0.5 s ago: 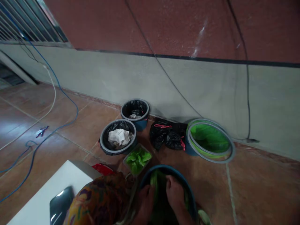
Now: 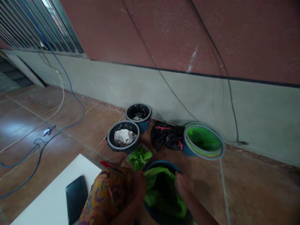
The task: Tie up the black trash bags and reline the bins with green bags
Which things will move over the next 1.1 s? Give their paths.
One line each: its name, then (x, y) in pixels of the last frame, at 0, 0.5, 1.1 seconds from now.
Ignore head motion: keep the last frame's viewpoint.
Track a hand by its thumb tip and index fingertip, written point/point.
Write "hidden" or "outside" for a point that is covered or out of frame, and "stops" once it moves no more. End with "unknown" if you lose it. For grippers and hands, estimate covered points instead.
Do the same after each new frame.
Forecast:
left hand: (142, 179)/(146, 176) (144, 178)/(148, 175) (147, 174)/(147, 169)
right hand: (179, 179)/(175, 179) (175, 176)/(172, 173) (170, 169)/(168, 173)

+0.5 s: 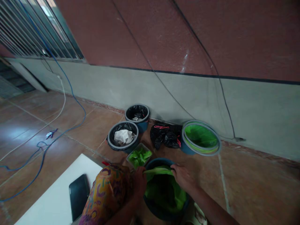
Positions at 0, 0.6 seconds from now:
right hand: (173, 172)/(170, 169) (168, 166)/(167, 169)

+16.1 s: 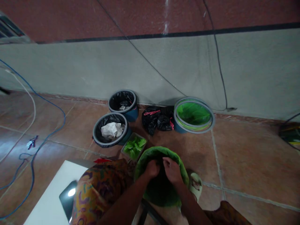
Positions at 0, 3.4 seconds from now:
green bin liner bag: (161, 178) (165, 164)
blue plastic bin: (162, 179) (165, 166)
left hand: (159, 165)/(162, 164) (150, 148)/(151, 139)
right hand: (166, 162)/(162, 159) (177, 148)/(177, 143)

